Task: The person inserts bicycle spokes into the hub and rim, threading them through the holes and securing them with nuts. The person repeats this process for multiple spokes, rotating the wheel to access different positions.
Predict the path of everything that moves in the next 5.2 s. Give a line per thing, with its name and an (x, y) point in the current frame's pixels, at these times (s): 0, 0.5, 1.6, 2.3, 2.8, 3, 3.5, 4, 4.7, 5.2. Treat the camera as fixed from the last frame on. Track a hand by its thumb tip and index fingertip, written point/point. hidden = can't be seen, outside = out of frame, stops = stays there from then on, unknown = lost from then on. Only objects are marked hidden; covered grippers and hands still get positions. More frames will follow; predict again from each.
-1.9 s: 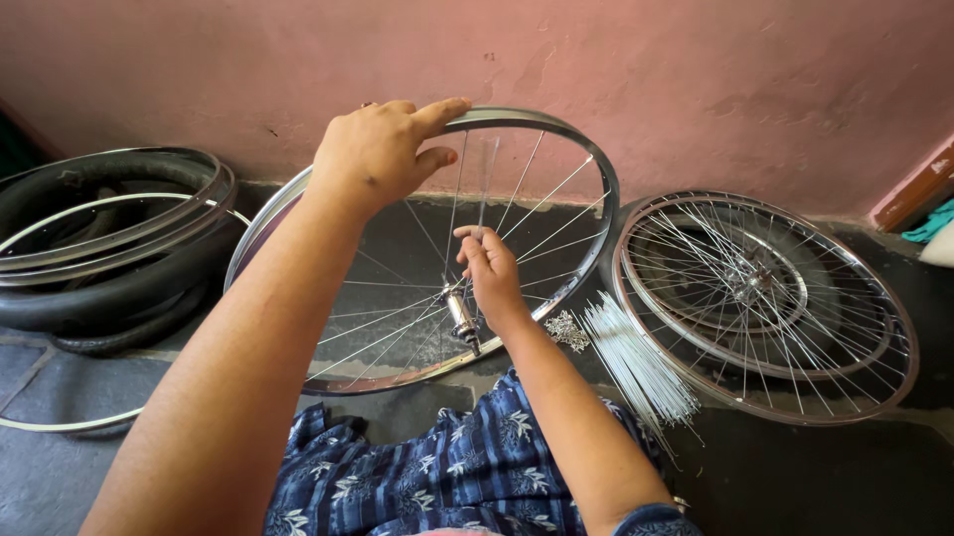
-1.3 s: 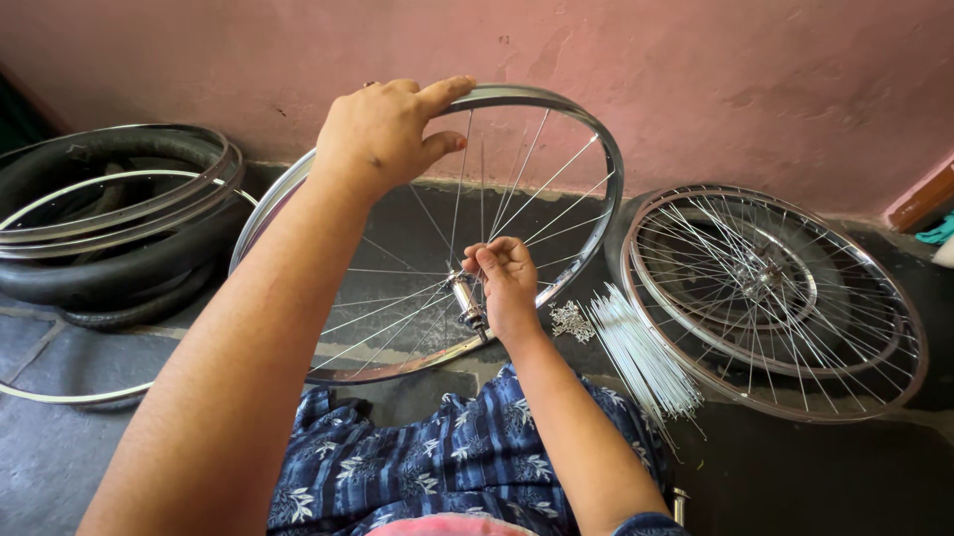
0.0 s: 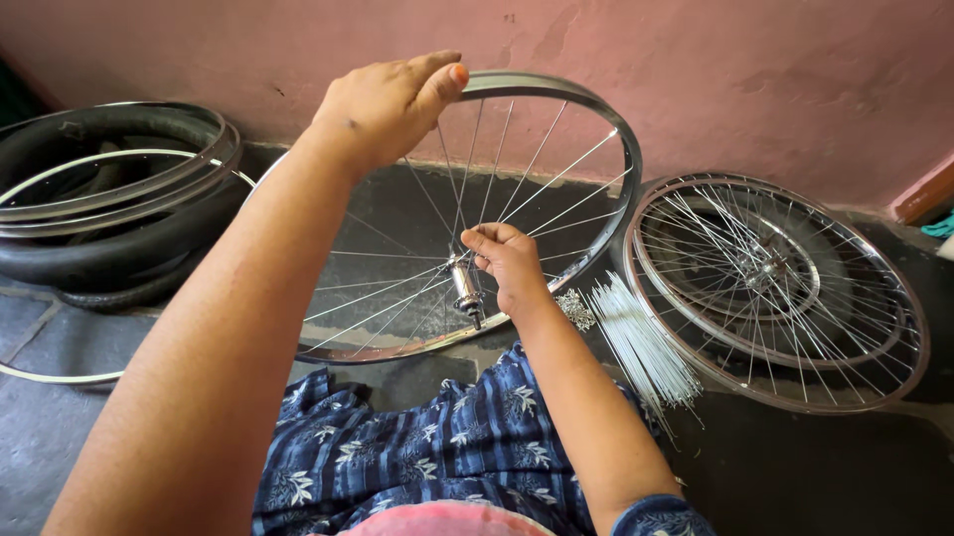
partly laced silver bicycle wheel: (447, 238) (447, 239) (429, 249) (420, 257) (417, 260) (421, 247) (421, 215) (421, 214) (436, 224) (461, 242)
left hand: (464, 69)/(452, 53) (460, 73)/(449, 61) (415, 79)/(430, 102) (349, 153)/(381, 163) (315, 299)/(350, 287) (302, 305)/(336, 292) (333, 281)/(355, 269) (342, 293)/(367, 275) (434, 283)/(458, 282) (483, 326)/(505, 317)
right hand: (465, 232)/(469, 231) (460, 231)/(466, 230) (466, 241)/(458, 236) (464, 253)/(462, 245) (431, 279)/(427, 263) (489, 283)/(497, 260) (559, 305)/(551, 296) (552, 293)/(559, 296) (503, 365)/(500, 367) (468, 444)/(471, 434)

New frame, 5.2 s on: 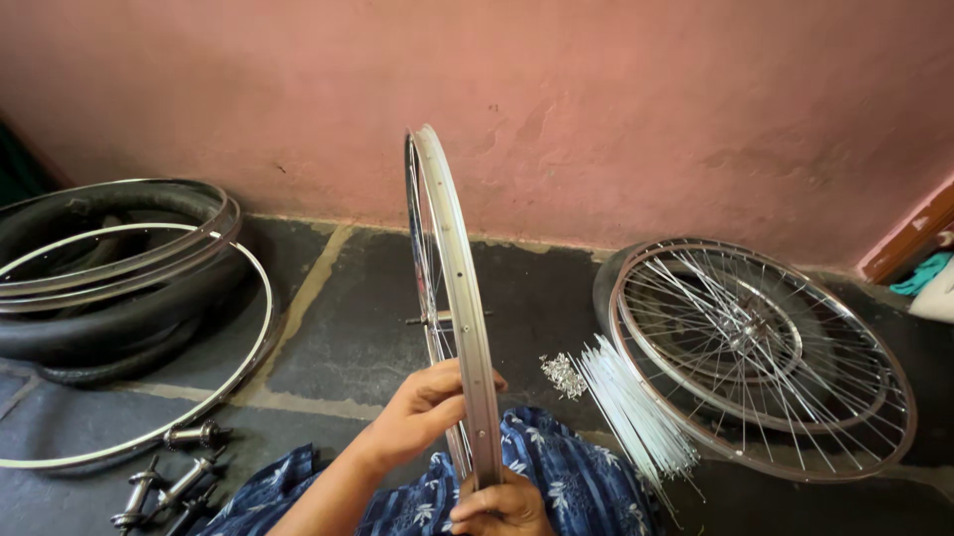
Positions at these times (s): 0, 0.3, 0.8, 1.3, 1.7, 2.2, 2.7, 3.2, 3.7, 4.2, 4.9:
partly laced silver bicycle wheel: (450, 317) (446, 317) (443, 323) (438, 329) (431, 331) (427, 330) stops
small spoke nut: hidden hidden hidden (528, 431) (485, 404) (480, 403) (474, 413) (479, 421) hidden hidden hidden
left hand: (471, 402)/(493, 392) (492, 392)/(495, 390) (482, 405)/(488, 403) (477, 400)/(484, 403) (476, 399)/(486, 396) (472, 397)/(480, 395) (470, 402)/(479, 396) (472, 409)/(484, 414) (473, 417)/(483, 422) (464, 416)/(477, 427) (459, 416)/(471, 406)
right hand: (458, 528)/(461, 517) (462, 532)/(458, 525) outside/(475, 535) (538, 442)/(537, 425) (494, 421)/(487, 398) (485, 419)/(484, 403) (474, 428)/(473, 416) (487, 442)/(483, 425) (492, 460)/(503, 436) (469, 509)/(510, 463) (467, 508)/(504, 465)

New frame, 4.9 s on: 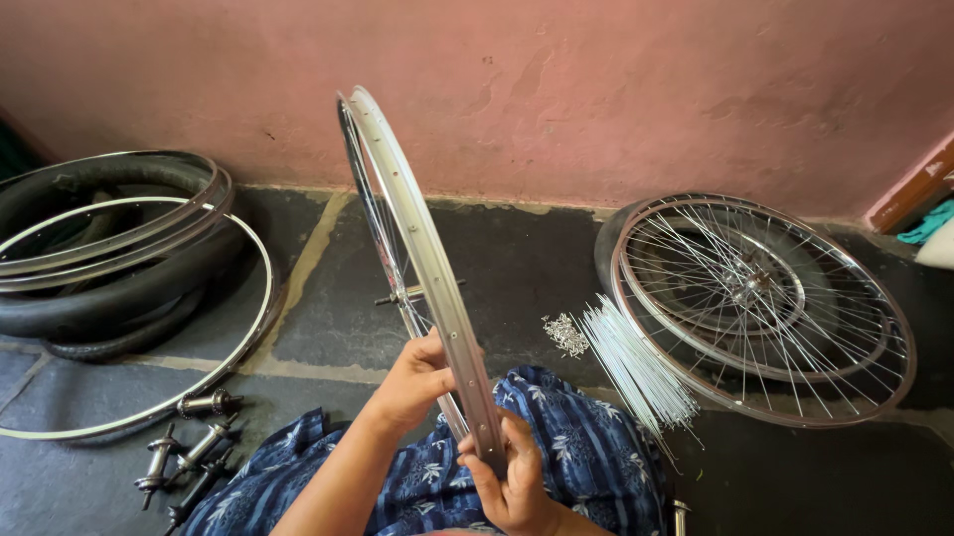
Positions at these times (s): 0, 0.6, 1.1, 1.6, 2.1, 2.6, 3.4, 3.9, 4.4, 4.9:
partly laced silver bicycle wheel: (420, 287) (421, 288) (420, 289) (419, 288) (420, 286) (420, 286) (416, 286) (420, 280) (364, 275) (351, 284)
left hand: (462, 374)/(473, 364) (474, 368)/(490, 357) (452, 343)/(453, 337) (442, 337)/(464, 321) (448, 332)/(473, 311) (449, 345)/(465, 332) (473, 431)/(479, 416) (469, 417)/(476, 396) (330, 397)/(293, 318) (317, 468)/(270, 395)
right hand: (473, 460)/(508, 418) (474, 462)/(504, 422) (473, 459)/(502, 420) (472, 462)/(500, 423) (471, 463)/(496, 420) (474, 466)/(506, 409) (470, 469)/(496, 418) (469, 461)/(494, 412) (434, 452)/(430, 416) (620, 402)/(635, 386)

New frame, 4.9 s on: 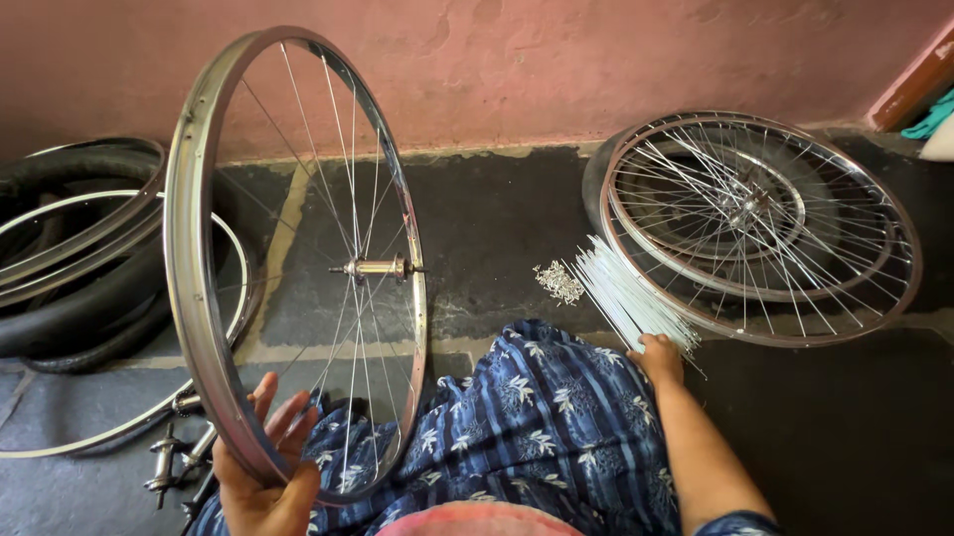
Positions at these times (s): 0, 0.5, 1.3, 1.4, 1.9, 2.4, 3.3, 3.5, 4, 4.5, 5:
partly laced silver bicycle wheel: (313, 268) (312, 267) (332, 261) (330, 255) (302, 253) (303, 247) (351, 242) (362, 243) (347, 253) (337, 264) (338, 263)
thin steel spoke: hidden hidden (598, 233) (571, 223) (502, 244) (482, 254) (479, 243) (454, 244) (445, 246) (396, 260) (301, 297)
left hand: (309, 465)/(242, 401) (293, 463)/(238, 410) (278, 448)/(234, 363) (270, 434)/(226, 351) (213, 418)/(160, 358) (217, 414)/(163, 343) (289, 425)/(239, 353) (309, 426)/(260, 359) (311, 310)/(324, 293) (306, 274)/(316, 270) (239, 311)/(237, 312)
right hand: (620, 346)/(634, 328) (642, 337)/(640, 334) (601, 252)/(592, 237) (569, 234)/(564, 215) (526, 246)/(510, 242) (506, 252)/(486, 250) (487, 242)/(490, 239) (470, 249)/(464, 241) (455, 257)/(451, 240) (454, 259)/(450, 232) (455, 261)/(442, 238)

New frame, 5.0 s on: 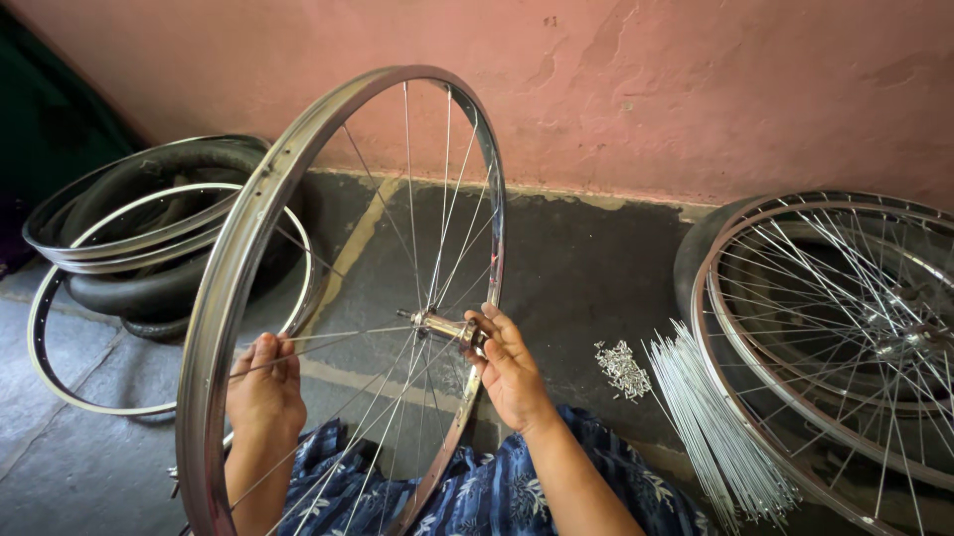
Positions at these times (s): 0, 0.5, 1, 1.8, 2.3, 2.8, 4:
partly laced silver bicycle wheel: (365, 316) (364, 312) (355, 317) (348, 317) (362, 316) (375, 313) (356, 288)
thin steel spoke: (331, 335) (326, 328) (317, 299) (321, 301) (338, 285) hidden hidden
left hand: (266, 339)/(265, 340) (248, 322)/(248, 322) (225, 272)/(225, 276) (222, 280)/(230, 284) (308, 250)/(285, 239) (242, 336)/(263, 316) (212, 377)/(244, 293)
right hand: (491, 339)/(486, 306) (486, 342)/(477, 312) (471, 348)/(460, 318) (468, 352)/(459, 322) (472, 352)/(463, 322) (476, 346)/(465, 318) (608, 367)/(608, 354)

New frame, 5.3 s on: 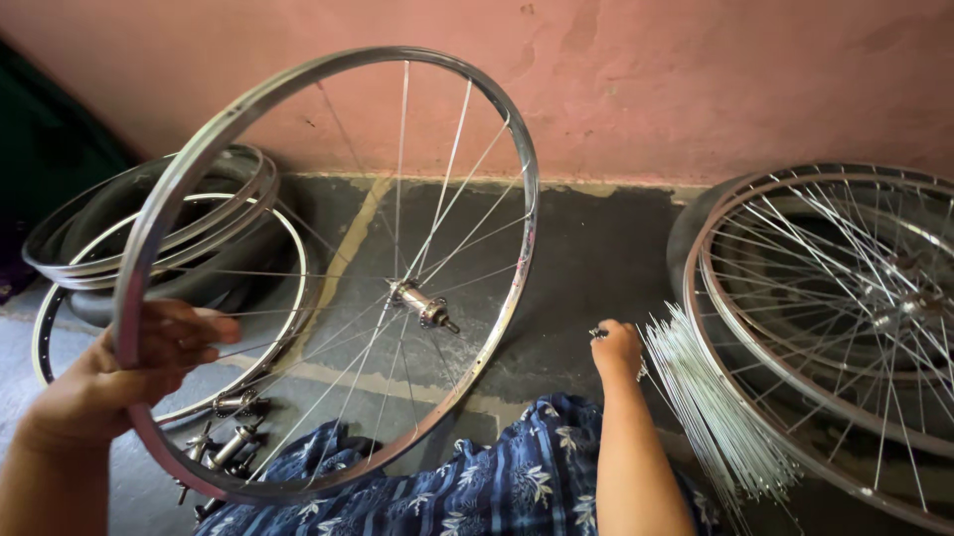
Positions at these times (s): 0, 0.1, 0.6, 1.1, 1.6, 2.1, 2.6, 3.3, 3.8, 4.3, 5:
partly laced silver bicycle wheel: (350, 280) (348, 277) (361, 267) (377, 268) (363, 273) (356, 297) (342, 325) (317, 322) (315, 280) (350, 261) (333, 264)
left hand: (163, 384)/(193, 319) (157, 378)/(188, 322) (170, 381)/(199, 278) (184, 380)/(217, 280) (185, 383)/(213, 285) (193, 454)/(222, 348) (198, 381)/(193, 281) (152, 435)/(215, 333) (123, 377)/(192, 278) (168, 315)/(237, 227) (151, 333)/(216, 241)
right hand: (594, 336)/(599, 320) (580, 328)/(588, 308) (514, 324)/(513, 304) (532, 330)/(532, 310) (527, 325)/(525, 304) (424, 322)/(421, 302) (426, 331)/(416, 320) (503, 328)/(504, 304) (603, 379)/(614, 355) (626, 343)/(629, 357) (633, 347)/(637, 350)

